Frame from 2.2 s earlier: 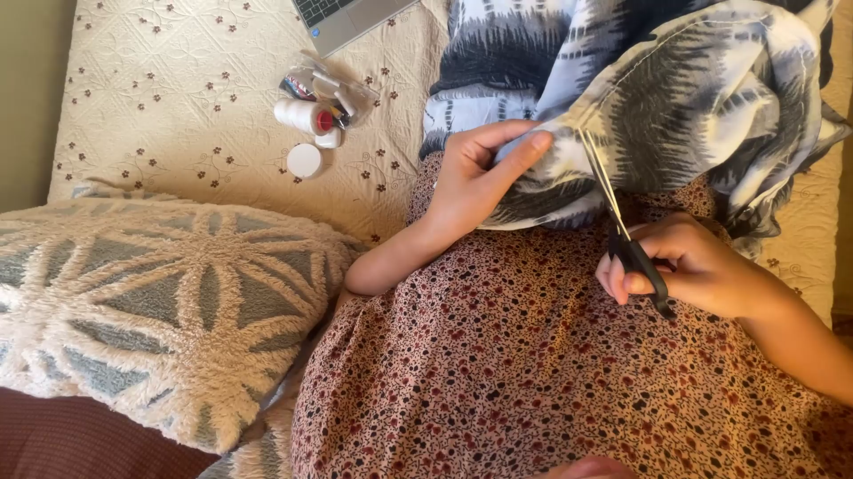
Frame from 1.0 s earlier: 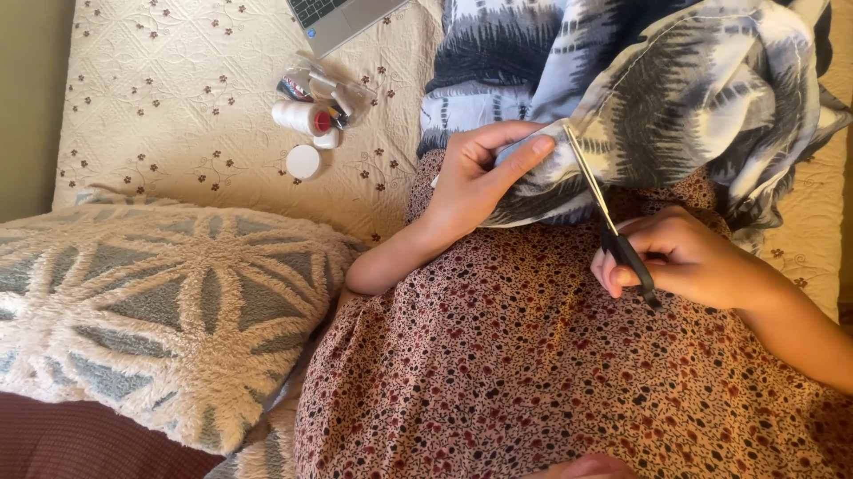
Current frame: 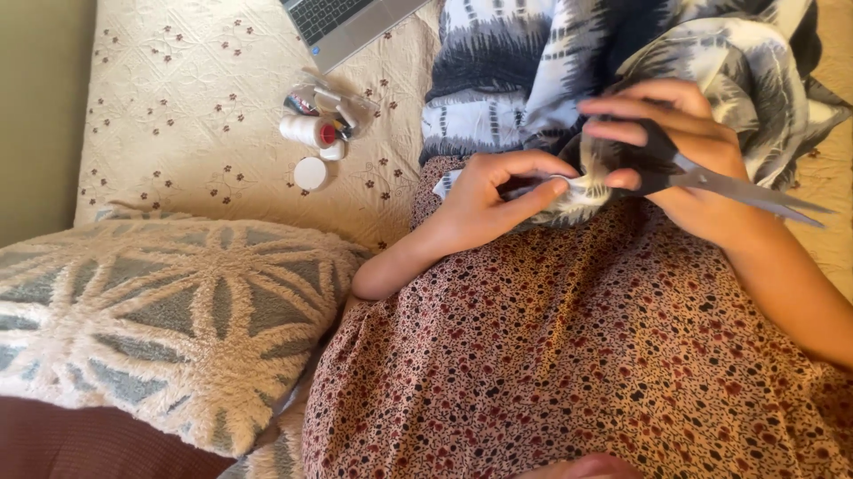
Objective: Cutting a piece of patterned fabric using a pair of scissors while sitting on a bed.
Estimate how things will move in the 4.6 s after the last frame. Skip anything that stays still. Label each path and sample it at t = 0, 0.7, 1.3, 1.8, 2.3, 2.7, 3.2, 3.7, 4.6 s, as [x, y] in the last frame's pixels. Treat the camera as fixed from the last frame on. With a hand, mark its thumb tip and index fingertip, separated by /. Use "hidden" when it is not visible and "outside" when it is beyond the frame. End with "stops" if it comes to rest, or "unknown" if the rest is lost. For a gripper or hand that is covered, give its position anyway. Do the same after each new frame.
black-handled scissors: [693, 177] hidden hidden [738, 185] [600, 226] [597, 225] [598, 223] [596, 207] [595, 212]
black, grey and white patterned fabric: [633, 82] [623, 93] [646, 83] [597, 89] [597, 100] [598, 102] [601, 101] stops
left hand: [563, 190]/[577, 176] [544, 170]/[551, 163] [506, 128]/[508, 116] [515, 138]/[534, 133] [511, 146]/[526, 136] [512, 145]/[528, 135] [518, 151]/[533, 141] [530, 161]/[543, 139] [526, 159]/[539, 140]

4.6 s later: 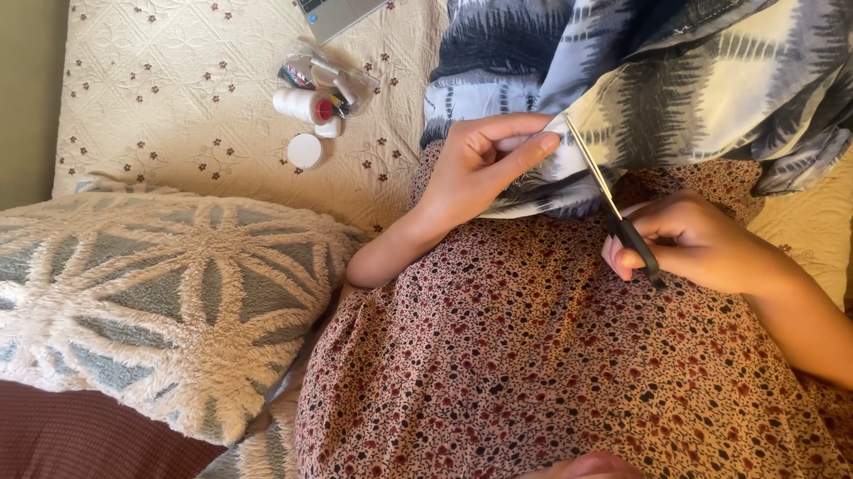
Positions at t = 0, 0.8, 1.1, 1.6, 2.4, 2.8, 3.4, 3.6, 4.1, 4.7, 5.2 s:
left hand: [548, 148]/[562, 128] [537, 137]/[552, 116] [543, 147]/[559, 124] [552, 154]/[569, 131] [536, 132]/[553, 114] [543, 143]/[562, 129] [536, 132]/[554, 112] [535, 133]/[555, 112] [537, 137]/[554, 118] [550, 151]/[568, 132] [534, 124]/[550, 110]

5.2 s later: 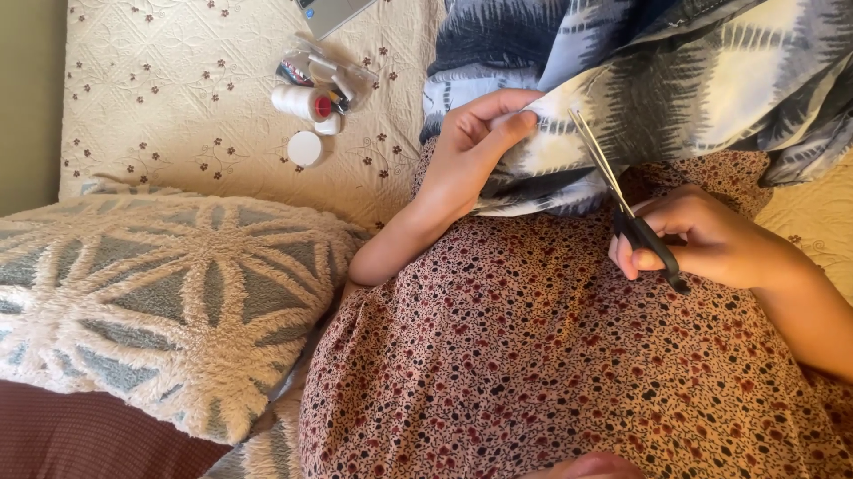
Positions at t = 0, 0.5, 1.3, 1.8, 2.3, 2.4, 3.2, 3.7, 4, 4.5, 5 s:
left hand: [532, 119]/[548, 105] [543, 127]/[554, 114] [538, 123]/[552, 112] [548, 131]/[562, 121] [539, 123]/[549, 115] [538, 122]/[549, 114] [550, 131]/[564, 124] [558, 139]/[572, 131] [549, 133]/[558, 130] [533, 120]/[540, 125] [548, 132]/[555, 133]

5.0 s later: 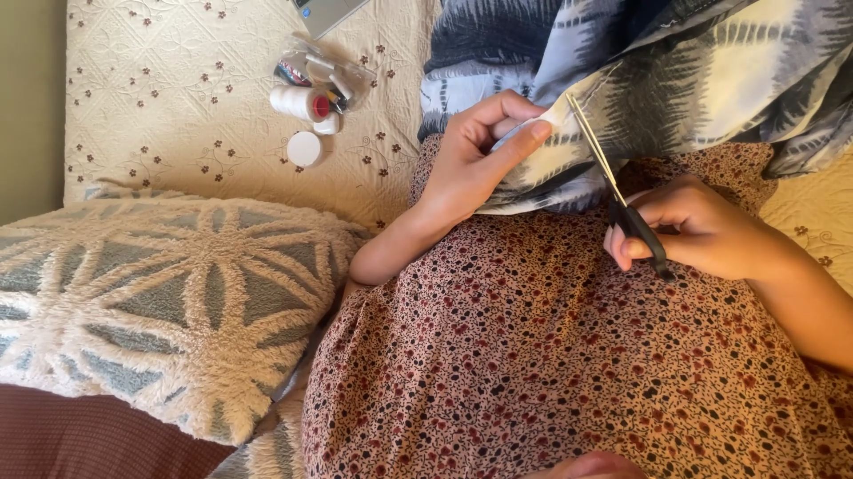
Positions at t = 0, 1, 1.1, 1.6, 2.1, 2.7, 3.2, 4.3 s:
black-handled scissors: [616, 193] [628, 200] [627, 198] [720, 152] [777, 176] outside outside [629, 216]
black, grey and white patterned fabric: [640, 82] [639, 83] [639, 84] [643, 82] [673, 74] [649, 80] [637, 75] [621, 86]
left hand: [542, 128]/[549, 129] [536, 125]/[539, 124] [540, 129]/[545, 123] [547, 152]/[553, 152] [580, 216]/[584, 217] [597, 225]/[622, 202] [556, 165]/[583, 163] [556, 156]/[579, 147]
right hand: [621, 251]/[622, 267] [635, 258]/[632, 272] [633, 257]/[632, 272] [673, 219]/[656, 224] [702, 159]/[699, 143] [706, 161]/[701, 160] [807, 160]/[783, 152] [627, 279]/[643, 283]

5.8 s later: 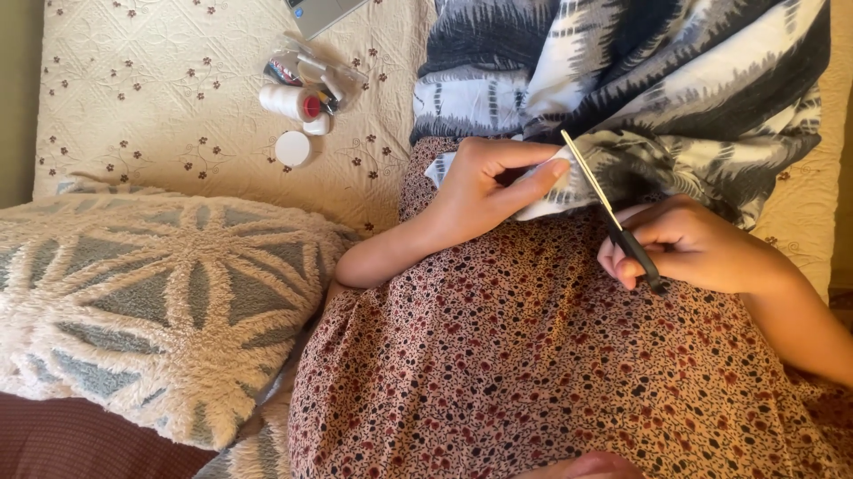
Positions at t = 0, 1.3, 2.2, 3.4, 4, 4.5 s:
black-handled scissors: [613, 217] [626, 219] [620, 215] [608, 208] [628, 197] [620, 215]
left hand: [559, 169]/[579, 158] [534, 132]/[558, 121] [558, 151]/[574, 149] [560, 147]/[576, 140] [585, 174]/[597, 170] [544, 126]/[558, 133]
right hand: [615, 271]/[630, 289] [629, 277]/[635, 288] [618, 276]/[623, 283] [606, 267]/[610, 279] [628, 261]/[623, 279] [622, 273]/[620, 284]

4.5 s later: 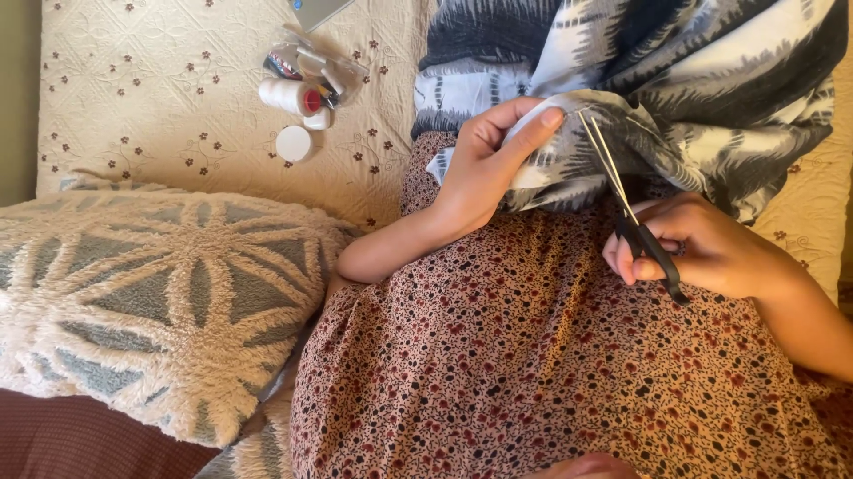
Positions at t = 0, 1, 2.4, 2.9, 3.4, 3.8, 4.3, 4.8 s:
black-handled scissors: [628, 213] [630, 197] [628, 202] [633, 216] [630, 219] [621, 211] [616, 204] [724, 165]
left hand: [550, 123]/[564, 129] [572, 147]/[588, 143] [575, 149]/[590, 130] [554, 132]/[569, 115] [557, 134]/[574, 118] [566, 146]/[579, 135] [565, 145]/[575, 133] [571, 150]/[584, 143]
right hand: [630, 273]/[627, 283] [630, 259]/[630, 277] [628, 265]/[632, 280] [630, 279]/[628, 285] [628, 280]/[631, 288] [618, 275]/[619, 281] [616, 264]/[624, 280] [674, 232]/[655, 234]

